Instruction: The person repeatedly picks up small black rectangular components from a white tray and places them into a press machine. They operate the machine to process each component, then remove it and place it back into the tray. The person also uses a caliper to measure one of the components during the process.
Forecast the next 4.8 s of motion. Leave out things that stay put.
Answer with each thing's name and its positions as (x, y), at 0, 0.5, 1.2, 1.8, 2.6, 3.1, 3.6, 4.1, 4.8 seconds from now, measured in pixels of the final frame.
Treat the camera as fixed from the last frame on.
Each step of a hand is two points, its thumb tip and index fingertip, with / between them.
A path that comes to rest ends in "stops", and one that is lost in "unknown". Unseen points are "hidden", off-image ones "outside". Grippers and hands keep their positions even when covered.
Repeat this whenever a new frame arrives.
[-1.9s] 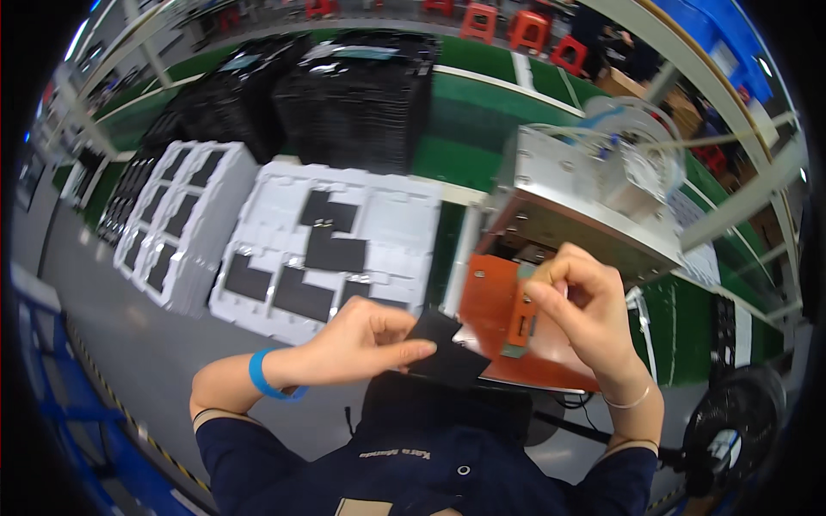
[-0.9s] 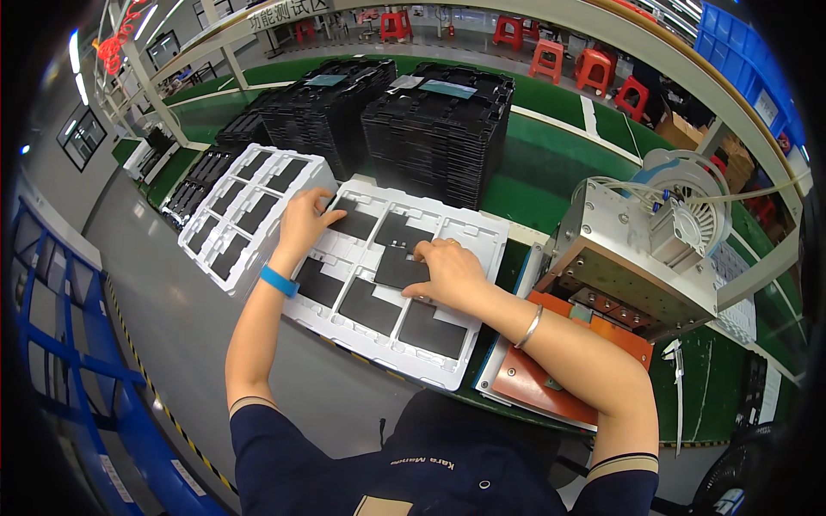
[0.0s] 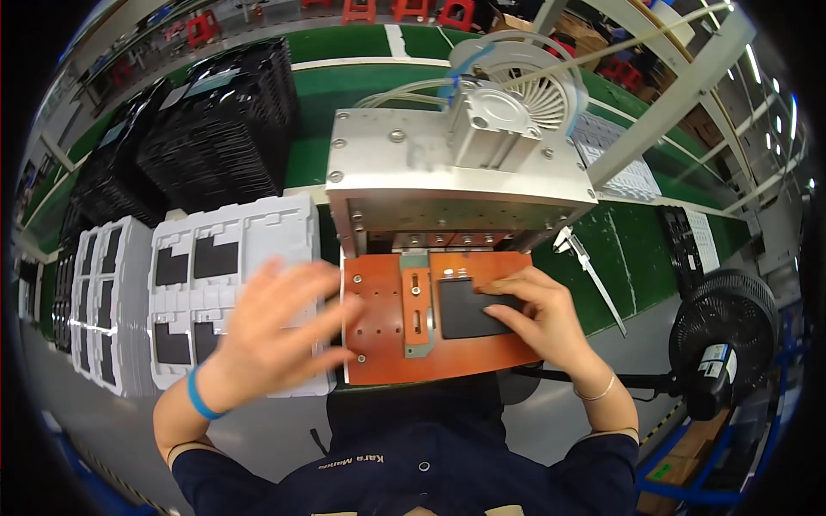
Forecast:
black L-shaped battery cell: (472, 310) (459, 319) (461, 312) (460, 284) (462, 300) (461, 304) (464, 288) (355, 302) (306, 267)
black L-shaped battery cell: (206, 342) (206, 342) (206, 342) (206, 342) (206, 342) (206, 342) (206, 342) (206, 342) (231, 349)
left hand: (338, 355)/(343, 297) (428, 411)/(448, 342) (425, 411)/(443, 347) (426, 397)/(442, 322) (427, 399)/(441, 330) (426, 398)/(438, 333) (423, 384)/(439, 328) (333, 308)/(331, 312) (233, 323)/(221, 323)
right hand: (494, 311)/(490, 290) (466, 312)/(451, 290) (476, 319)/(470, 288) (471, 327)/(475, 294) (471, 332)/(480, 303) (470, 334)/(481, 307) (479, 326)/(482, 299) (453, 332)/(465, 285) (245, 268)/(237, 249)

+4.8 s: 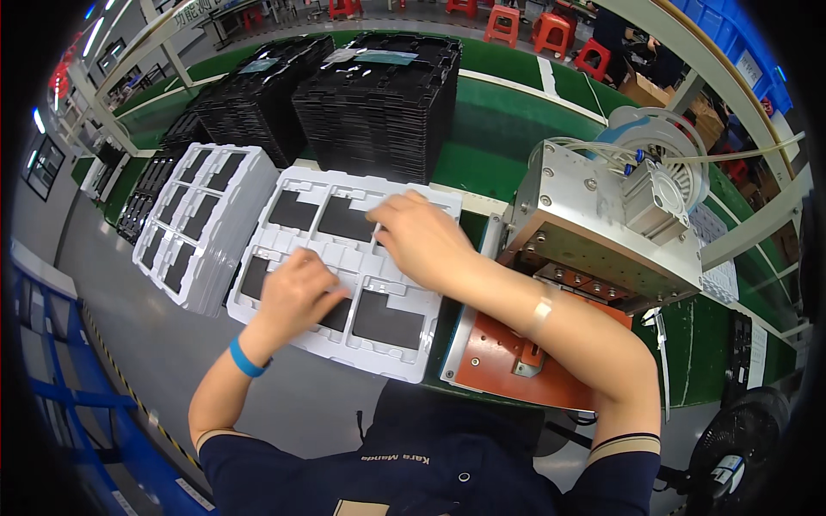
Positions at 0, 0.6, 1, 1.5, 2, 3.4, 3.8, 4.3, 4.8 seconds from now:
black L-shaped battery cell: (456, 263) (427, 231) stops
black L-shaped battery cell: (347, 219) (321, 208) (547, 319) (561, 351) (552, 355) (564, 332) (563, 339) (567, 329) (579, 359)
black L-shaped battery cell: (330, 311) (328, 309) (423, 283) (422, 270) stops
left hand: (341, 288)/(329, 283) (340, 288)/(322, 290) (444, 263)/(421, 260) (504, 427)/(543, 372) (497, 433)/(534, 381) (512, 414)/(540, 356) unknown
right hand: (379, 242)/(376, 222) (339, 216)/(342, 195) (555, 332)/(566, 304) (569, 346)/(571, 331) (566, 346)/(563, 316) (564, 364)/(578, 338) (564, 367)/(579, 342) (568, 360)/(581, 333) (586, 369)/(601, 343)

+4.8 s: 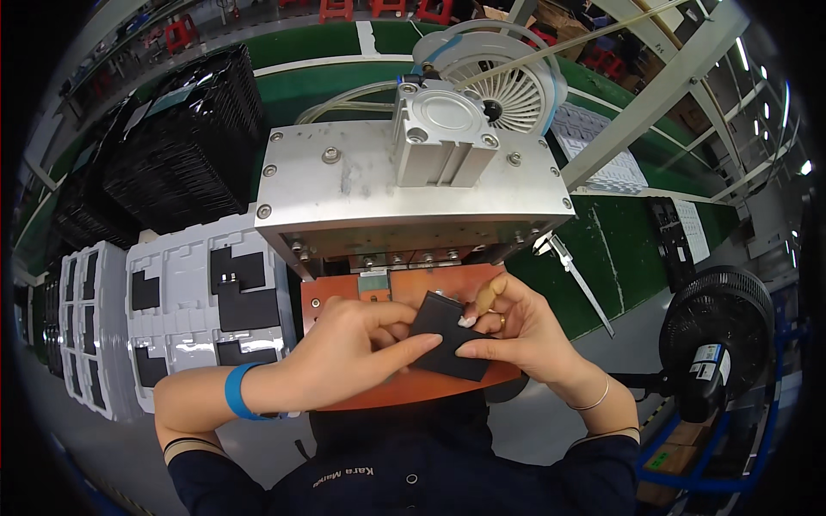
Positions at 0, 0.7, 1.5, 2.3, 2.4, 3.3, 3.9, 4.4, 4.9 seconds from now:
black L-shaped battery cell: (448, 339) (445, 369) (448, 367) (449, 367) (449, 366) (395, 419) (393, 398) (362, 406) (340, 398)
left hand: (426, 346)/(416, 334) (438, 359)/(431, 370) (444, 357)/(425, 373) (443, 357)/(424, 375) (443, 358)/(425, 376) (374, 416)/(373, 418) (372, 393)/(368, 403) (350, 400)/(330, 416) (327, 394)/(325, 406)
right hand: (463, 347)/(471, 311) (457, 309)/(450, 311) (458, 313)/(453, 315) (480, 277)/(477, 267) (482, 268)/(481, 257) (477, 314)/(470, 295) (439, 331)/(432, 324) (367, 325)/(366, 331) (349, 346)/(350, 347)

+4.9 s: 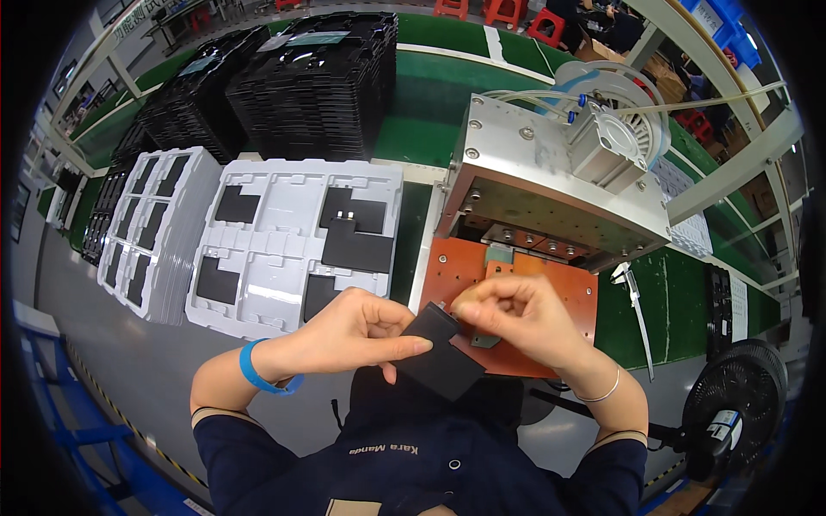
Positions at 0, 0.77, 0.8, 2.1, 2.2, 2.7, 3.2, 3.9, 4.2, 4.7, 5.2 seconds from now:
black L-shaped battery cell: (438, 353) (290, 207) stops
black L-shaped battery cell: (356, 249) (354, 242) (352, 244) (518, 323) (518, 323) (519, 321) (524, 316) (524, 312) (525, 296) (527, 297) (529, 305)
left hand: (429, 345)/(417, 359) (273, 205)/(257, 199) (277, 211)/(262, 198) (468, 412)/(504, 356) (468, 414)/(502, 358) (467, 408)/(504, 352) (465, 417)/(502, 350) (465, 411)/(499, 346) (470, 394)/(501, 323) (478, 387)/(502, 325) (478, 385)/(506, 324)
right hand: (466, 306)/(461, 308) (370, 273)/(376, 232) (369, 272)/(376, 233) (527, 323)/(521, 294) (527, 324)/(520, 293) (524, 318)/(517, 289) (522, 356)/(536, 321) (534, 325)/(544, 289) (527, 338)/(539, 305) (528, 334)/(540, 306) (527, 337)/(544, 313)

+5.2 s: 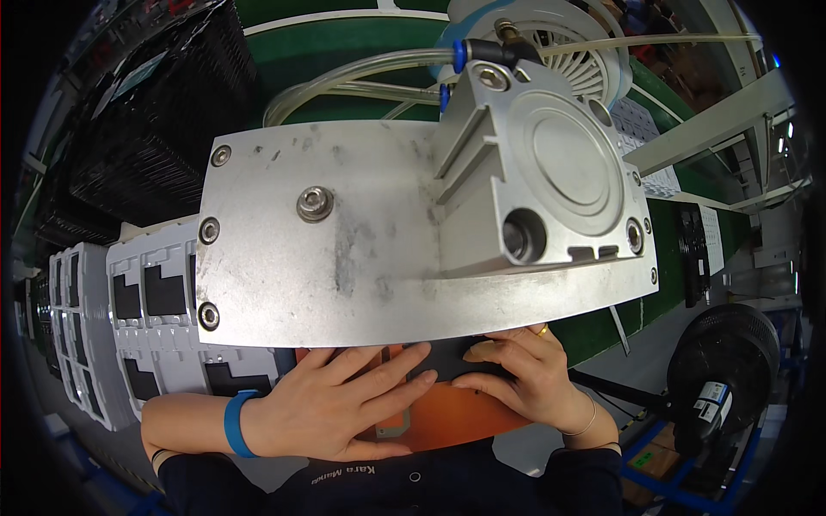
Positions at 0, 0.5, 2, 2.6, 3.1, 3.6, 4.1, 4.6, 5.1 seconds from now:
black L-shaped battery cell: (450, 357) (449, 363) (451, 369) (448, 340) (421, 408) (188, 385) stops
black L-shaped battery cell: (234, 381) (234, 381) (234, 381) (234, 381) (234, 381) (244, 373) (234, 386) (466, 387) (448, 386)
black L-shaped battery cell: (141, 381) (141, 381) (141, 381) (141, 381) (141, 381) (141, 381) (159, 381) (194, 348) (197, 339)
left hand: (408, 452)/(427, 380) (406, 453)/(425, 382) (406, 453)/(424, 386) (408, 441)/(426, 378) (378, 439)/(363, 411) (173, 369)/(164, 368) (158, 349)/(152, 354) (196, 299)/(187, 319) (401, 468)/(419, 415)
right hand: (458, 385)/(474, 359) (459, 385)/(475, 361) (459, 387)/(478, 367) (461, 379)/(480, 362) (437, 434)/(462, 407) (275, 381)/(267, 342) (263, 393)/(255, 363) (480, 385)/(478, 354) (457, 363)/(452, 347)

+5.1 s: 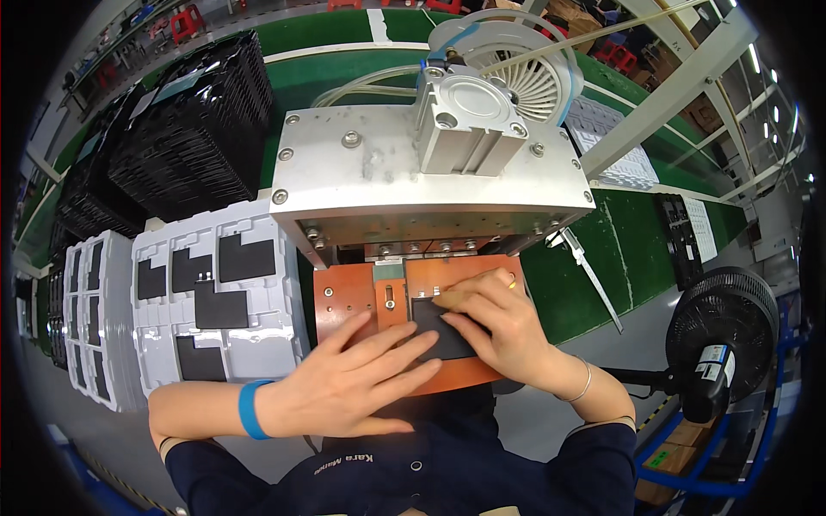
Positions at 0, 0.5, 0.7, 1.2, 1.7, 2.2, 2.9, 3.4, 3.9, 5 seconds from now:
black L-shaped battery cell: (445, 329) (438, 328) (438, 329) (437, 329) (444, 328) (440, 294) (441, 307) (440, 301) (465, 308) (476, 360)
left hand: (407, 425)/(421, 366) (416, 428)/(430, 365) (416, 427)/(431, 367) (412, 424)/(430, 360) (412, 436)/(429, 363) (411, 407)/(425, 328) (412, 407)/(424, 338) (413, 402)/(423, 338) (411, 354)/(414, 311) (461, 353)/(445, 367)
right hand: (453, 319)/(447, 300) (448, 319)/(431, 290) (452, 321)/(431, 296) (446, 320)/(426, 293) (463, 365)/(465, 325) (455, 333)/(458, 301) (457, 340)/(462, 310) (456, 335)/(461, 308) (474, 330)/(481, 297) (496, 274)/(493, 271)

